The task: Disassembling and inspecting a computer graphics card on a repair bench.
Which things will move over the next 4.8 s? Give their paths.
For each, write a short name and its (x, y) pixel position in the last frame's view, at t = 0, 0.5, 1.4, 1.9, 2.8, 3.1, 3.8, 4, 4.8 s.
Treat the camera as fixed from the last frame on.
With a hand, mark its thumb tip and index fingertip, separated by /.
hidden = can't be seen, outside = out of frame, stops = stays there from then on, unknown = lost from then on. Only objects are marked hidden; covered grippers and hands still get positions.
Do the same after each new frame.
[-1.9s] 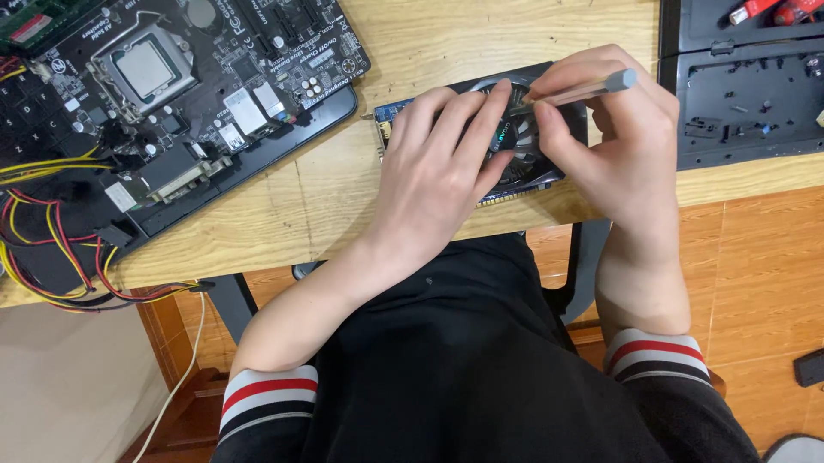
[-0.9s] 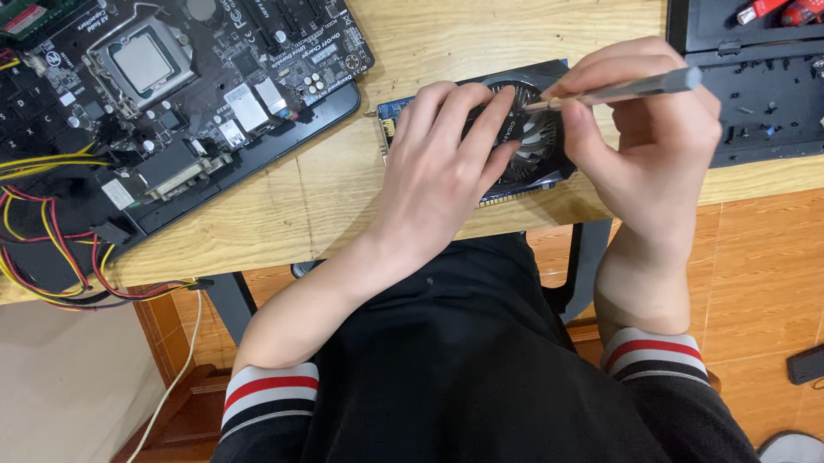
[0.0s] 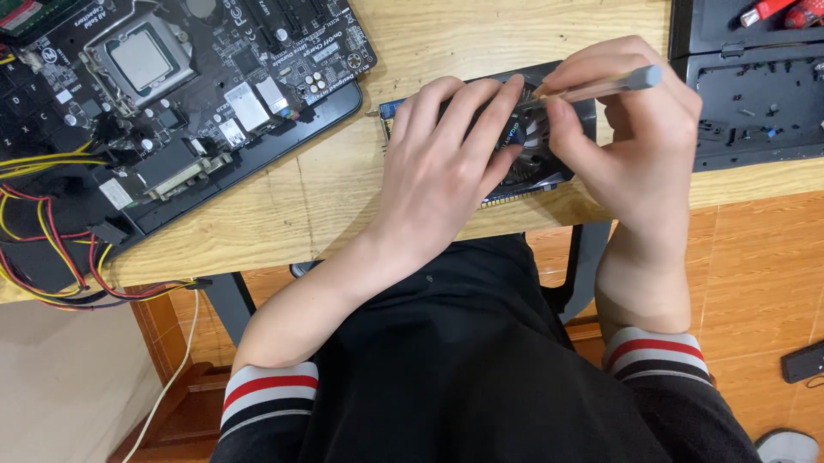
left hand: (512, 149)/(514, 78) (515, 153)/(514, 78) (515, 159)/(488, 129) (514, 156)/(486, 132) stops

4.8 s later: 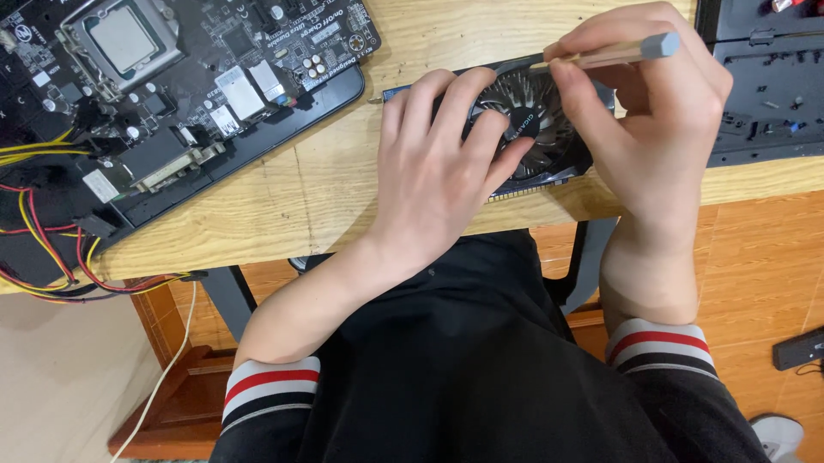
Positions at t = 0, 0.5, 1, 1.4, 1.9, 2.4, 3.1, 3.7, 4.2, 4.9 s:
black and blue graphics card with fan: (497, 126) (497, 126) (496, 122) (520, 121) (513, 100) (558, 53) (547, 79) (532, 80) (536, 72) (542, 82)
silver precision screwdriver: (608, 55) (593, 14) (563, 10) (595, 141) (638, 164) (771, 13) (662, 143) (620, 151) (628, 143) (675, 128)
left hand: (525, 143)/(491, 124) (521, 140)/(499, 106) (510, 114)/(498, 70) (553, 45)/(566, 21) (531, 4)/(541, 7) outside/(534, 8) outside (530, 5)/(505, 7) (530, 0)/(504, 3) (522, 9)/(513, 20)
right hand: (566, 69)/(572, 50) (643, 2)/outside outside/(585, 8) (579, 171)/(593, 103) (572, 131)/(589, 88) (672, 44)/(675, 25) (616, 114)/(610, 80) (596, 115)/(589, 97) (595, 111)/(596, 91) (615, 92)/(621, 69)

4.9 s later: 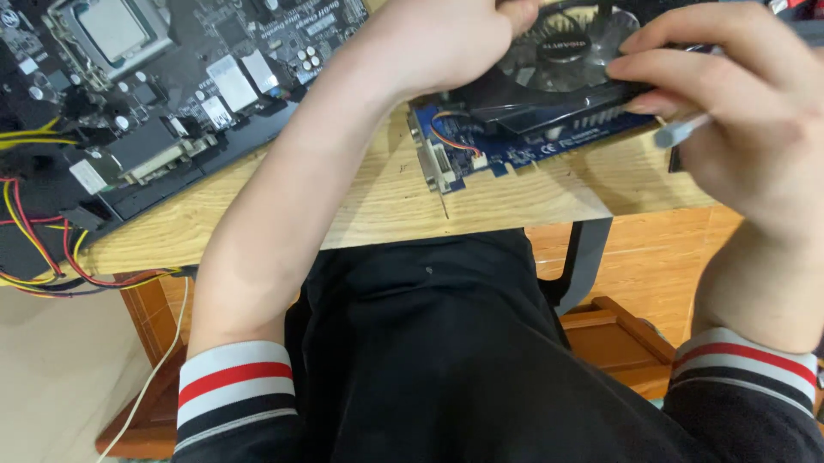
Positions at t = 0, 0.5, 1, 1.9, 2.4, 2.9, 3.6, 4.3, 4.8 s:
black and blue graphics card with fan: (547, 80) (551, 63) (537, 81) (522, 91) (510, 99) (495, 130) (541, 119) (527, 121) (517, 119)
silver precision screwdriver: (688, 126) outside (724, 82) hidden hidden (752, 79) outside outside (647, 118)
left hand: (527, 5)/(517, 17) outside/(508, 32) (489, 20)/(513, 3) unknown
right hand: (625, 89)/(632, 65) (690, 6)/(655, 6) (664, 110)/(648, 80) (595, 84)/(597, 79) (605, 61)/(622, 36) outside/(772, 54) outside outside (611, 99)/(606, 95)

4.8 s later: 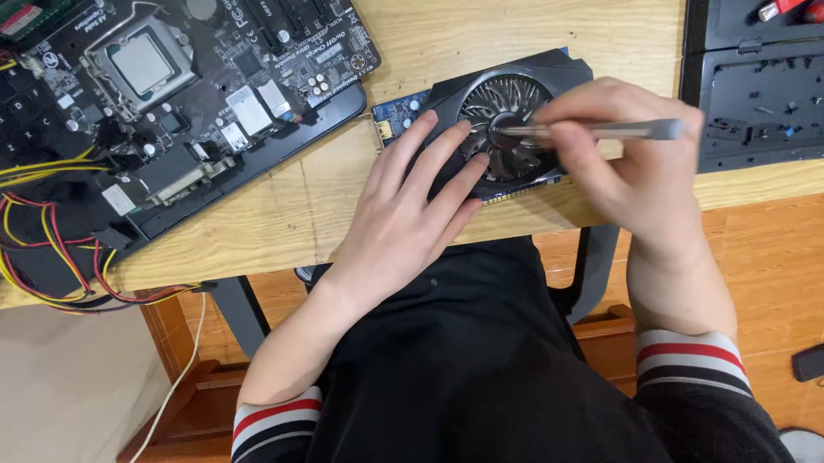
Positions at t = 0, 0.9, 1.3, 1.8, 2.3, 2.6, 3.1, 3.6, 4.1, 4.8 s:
black and blue graphics card with fan: (487, 135) (489, 144) (496, 172) (496, 164) (488, 178) stops
silver precision screwdriver: (595, 130) (539, 116) (536, 93) (542, 106) (538, 106) hidden hidden hidden (533, 118) (534, 119)
left hand: (480, 207)/(481, 160) (483, 213)/(483, 163) (477, 210)/(479, 161) (464, 203)/(475, 157) (540, 140)/(554, 81) (546, 117)/(559, 92) (554, 126)/(553, 104) (552, 130)/(572, 98) (549, 146)/(531, 109) (544, 146)/(540, 107)
right hand: (561, 114)/(559, 111) (500, 118)/(517, 106) (502, 128)/(511, 113) (497, 128)/(507, 112) (514, 134)/(515, 108) (498, 140)/(510, 110) (514, 105)/(547, 83) (523, 135)/(529, 97) (532, 130)/(539, 100) (514, 138)/(509, 107)

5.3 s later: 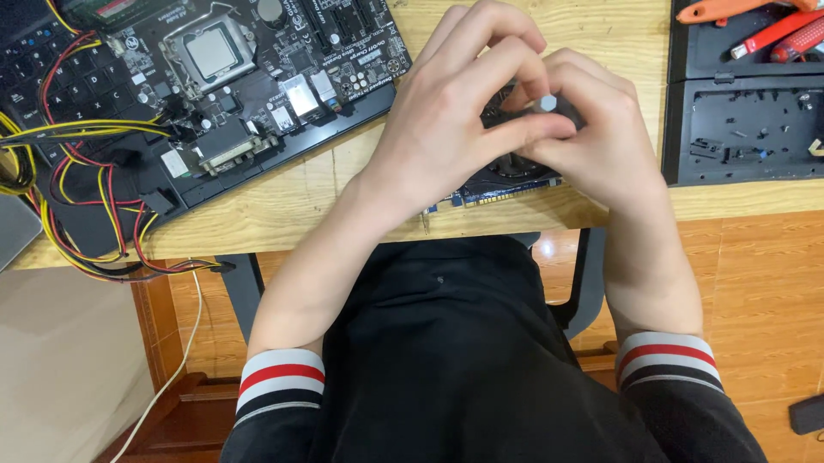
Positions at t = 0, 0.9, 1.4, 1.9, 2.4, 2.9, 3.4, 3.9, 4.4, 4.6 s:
silver precision screwdriver: (537, 108) (542, 103) (553, 83) (543, 88) (541, 98) (538, 101) (546, 105) (538, 102) (546, 106) (538, 103)
left hand: (561, 125)/(531, 76) (565, 112)/(529, 78) (529, 105)/(517, 64) (484, 107)/(491, 85) (476, 152)/(481, 109) (481, 157)/(477, 123) stops
right hand: (515, 142)/(522, 99) (522, 130)/(524, 95) (524, 111)/(523, 95) (514, 114)/(518, 85) (519, 117)/(518, 89) (510, 110)/(511, 89) (514, 118)/(513, 91) stops

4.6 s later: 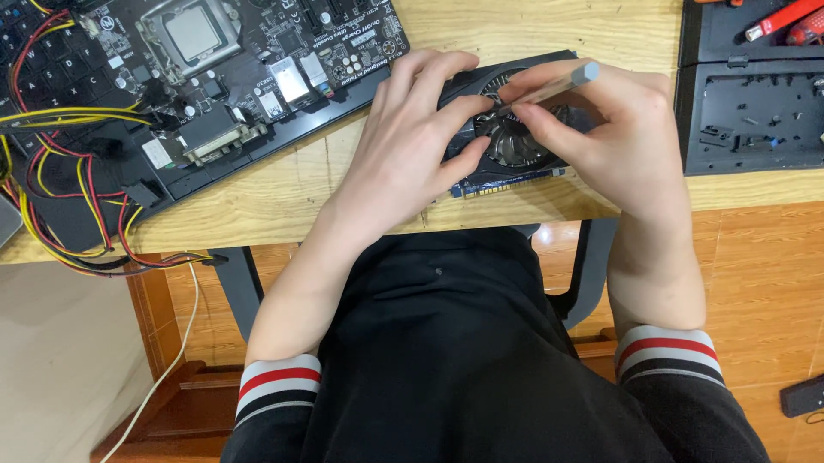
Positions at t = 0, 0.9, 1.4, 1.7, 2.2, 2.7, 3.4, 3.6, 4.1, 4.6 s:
black and blue graphics card with fan: (500, 132) (499, 132) (500, 114) (500, 114) (492, 122) (497, 128) (493, 129) (496, 129) (498, 125) (498, 120)
silver precision screwdriver: (547, 90) (743, 123) (630, 153) (656, 136) outside (602, 118) (607, 123) (596, 125) (572, 138) (580, 140)
left hand: (483, 147)/(480, 108) (509, 144)/(502, 120) (593, 155)/(596, 130) (607, 151)/(607, 125) (448, 136)/(451, 116) (481, 191)/(484, 156) (493, 193)/(494, 147) (494, 188)/(493, 143) (497, 179)/(500, 135) (499, 169)/(501, 147)
right hand: (519, 106)/(520, 76) (595, 134)/(597, 111) (591, 151)/(608, 135) (620, 144)/(635, 133) outside/(821, 68) (588, 108)/(582, 110) (579, 103)/(579, 115) (567, 110)/(571, 120) (525, 148)/(552, 130) (544, 150)/(548, 123)

